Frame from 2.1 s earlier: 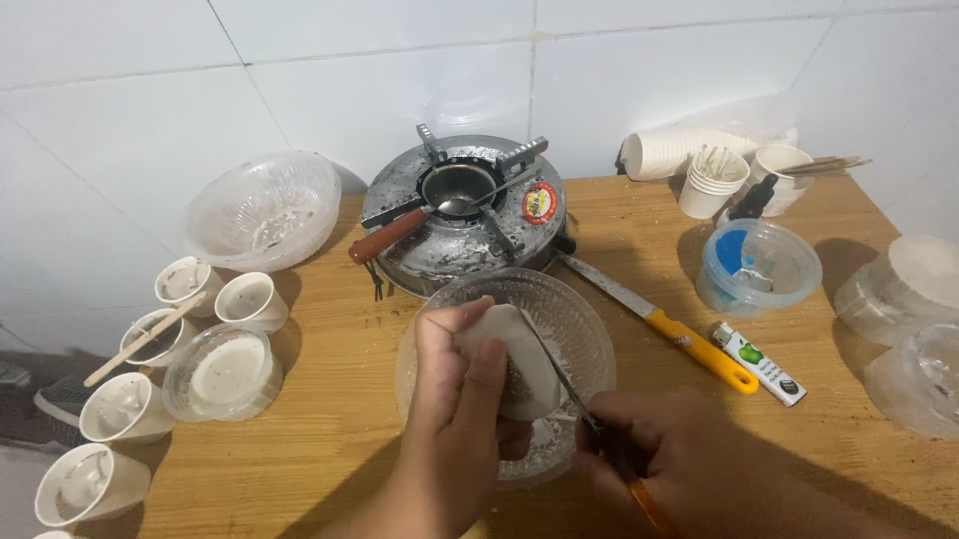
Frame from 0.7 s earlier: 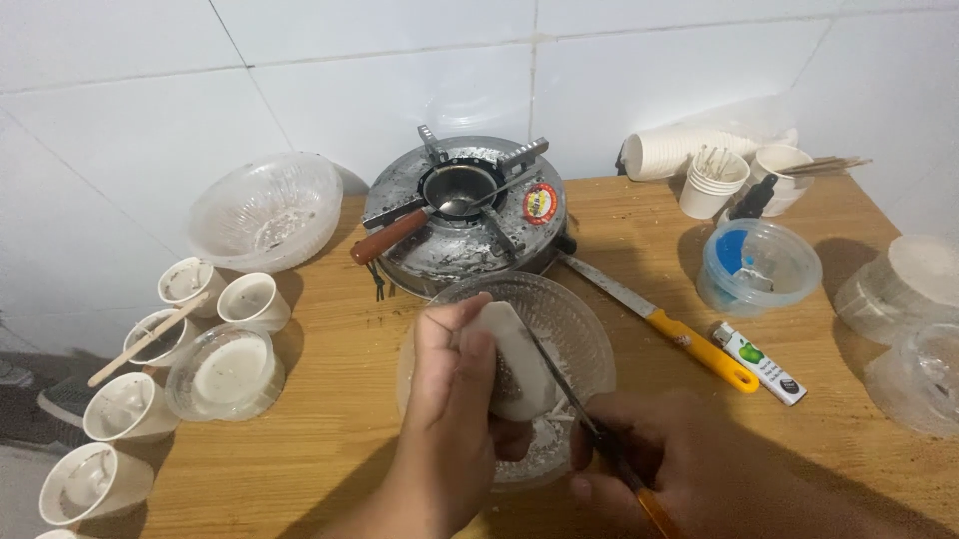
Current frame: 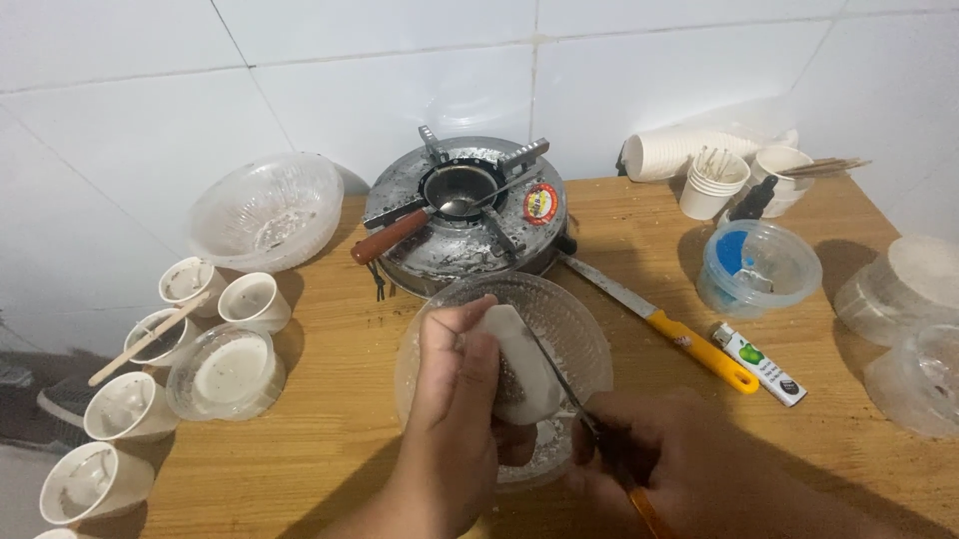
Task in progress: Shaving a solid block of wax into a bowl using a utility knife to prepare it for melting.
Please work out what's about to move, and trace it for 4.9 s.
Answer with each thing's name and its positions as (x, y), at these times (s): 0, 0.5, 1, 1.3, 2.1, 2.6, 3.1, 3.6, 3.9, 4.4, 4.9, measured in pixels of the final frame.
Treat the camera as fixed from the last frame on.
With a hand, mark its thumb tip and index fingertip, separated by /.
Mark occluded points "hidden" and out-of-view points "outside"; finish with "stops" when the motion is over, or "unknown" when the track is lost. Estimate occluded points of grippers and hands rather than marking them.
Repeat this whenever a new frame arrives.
white wax block: (518, 364) (519, 366) (517, 367) (514, 366) (508, 369) (503, 365) (460, 319) (451, 307) (480, 305) (525, 330) (567, 400)
orange-handled scissors: (589, 424) (588, 423) (590, 426) (587, 423) (588, 429) (588, 428) (598, 409) (605, 388) (633, 351) (626, 373) (640, 355)
clear plastic bowl of wax shavings: (505, 377) (505, 377) (505, 377) (505, 377) (505, 377) (505, 377) (505, 377) (505, 377) (539, 376) (561, 369) (561, 369)
left hand: (480, 337)/(495, 313) (478, 340)/(495, 317) (482, 343)/(491, 325) (473, 340)/(494, 321) (462, 325)/(493, 334) (461, 322)/(491, 324) (463, 326)/(426, 258) (444, 302)/(414, 253) (470, 315)/(438, 242) (530, 360)/(528, 334) (580, 434)/(563, 395)
right hand: (564, 471)/(598, 484) (574, 460)/(592, 461) (580, 466)/(610, 472) (574, 471)/(588, 468) (577, 467)/(610, 470) (577, 460)/(589, 459) (571, 456)/(556, 447) (599, 418)/(569, 424) (606, 374)/(583, 372) (596, 408)/(623, 422) (604, 385)/(603, 355)

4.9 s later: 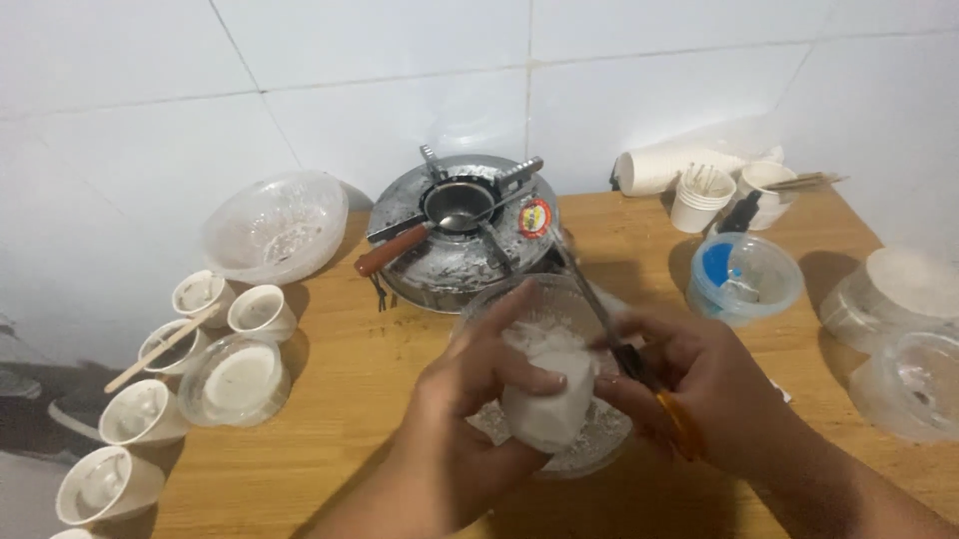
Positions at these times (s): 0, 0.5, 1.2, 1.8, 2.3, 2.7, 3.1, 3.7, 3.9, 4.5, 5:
white wax block: (550, 397) (555, 469) (445, 424) (570, 482) (566, 474) (570, 477) (567, 465) (548, 407) (551, 401) (550, 420) (538, 386)
orange-handled scissors: (625, 355) (604, 389) (609, 372) (606, 401) (610, 416) (619, 367) (629, 336) (602, 397) (628, 341) (601, 416) (628, 332)
left hand: (564, 429)/(546, 391) (567, 523)/(560, 456) (426, 474)/(428, 397) (580, 498)/(584, 476) (550, 473)/(561, 455) (569, 512)/(593, 367) (527, 455)/(564, 445) (565, 409)/(576, 394) (546, 387)/(520, 403) (531, 385)/(544, 296) (528, 403)/(524, 361)
right hand: (591, 384)/(591, 355) (592, 437)/(610, 393) (590, 420)/(612, 377) (630, 413)/(633, 400) (637, 430)/(641, 408) (611, 387)/(663, 391) (615, 352)/(672, 355) (598, 418)/(639, 401) (611, 367)/(656, 360) (617, 431)/(634, 419) (621, 353)/(653, 342)

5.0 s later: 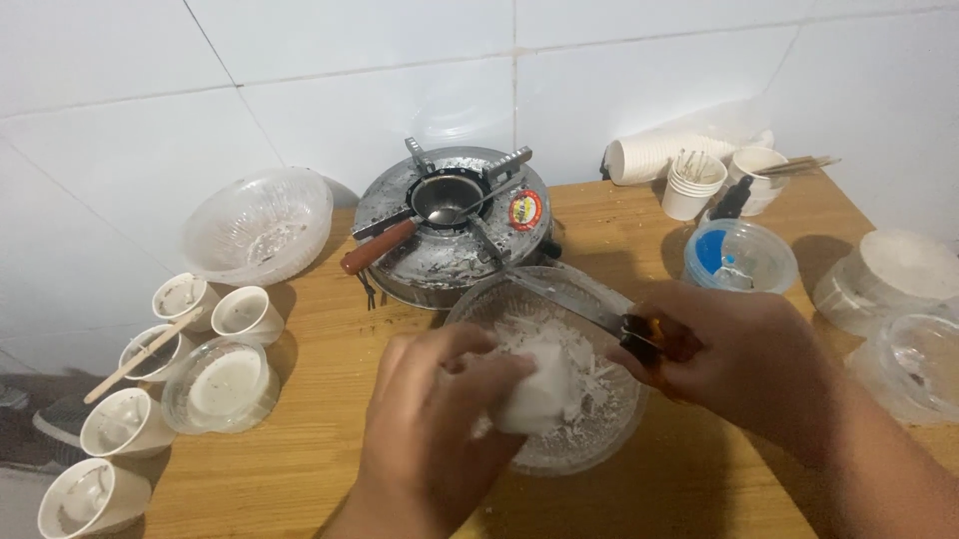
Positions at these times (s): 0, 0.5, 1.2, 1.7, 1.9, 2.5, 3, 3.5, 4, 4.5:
white wax block: (536, 386) (500, 355) (502, 353) (509, 362) (500, 357) (506, 380) (500, 376) (507, 387) stops
orange-handled scissors: (626, 329) (635, 371) (608, 414) (607, 430) (593, 433) (590, 466) (589, 472) (597, 479) stops
left hand: (527, 403)/(522, 362) (520, 384)/(485, 339) (485, 362)/(486, 317) (499, 370)/(492, 295) (477, 355)/(488, 295) (480, 361)/(489, 335) (469, 359)/(478, 335) (477, 370)/(488, 347) (479, 368)/(487, 346) (484, 364)/(495, 346)
right hand: (620, 350)/(652, 339) (664, 408)/(626, 365) (613, 483)/(562, 384) (595, 482)/(565, 394) (589, 486)/(559, 403) (576, 515)/(561, 435) (557, 526)/(538, 428) (588, 516)/(558, 440) (570, 523)/(552, 435) (573, 526)/(554, 434)

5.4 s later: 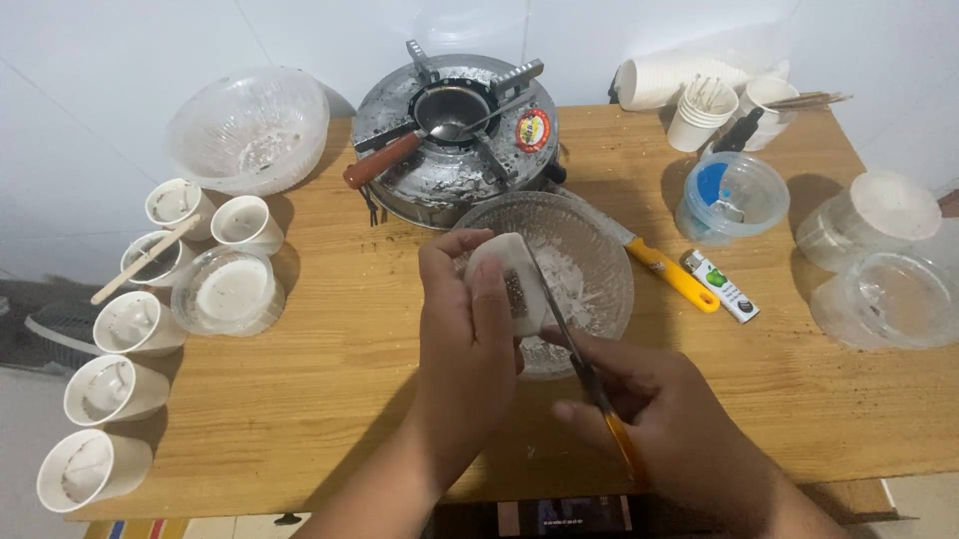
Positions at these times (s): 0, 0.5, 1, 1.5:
right hand: (556, 412)/(538, 336) (578, 398)/(544, 375) (559, 397)/(532, 348) (559, 412)/(532, 352)

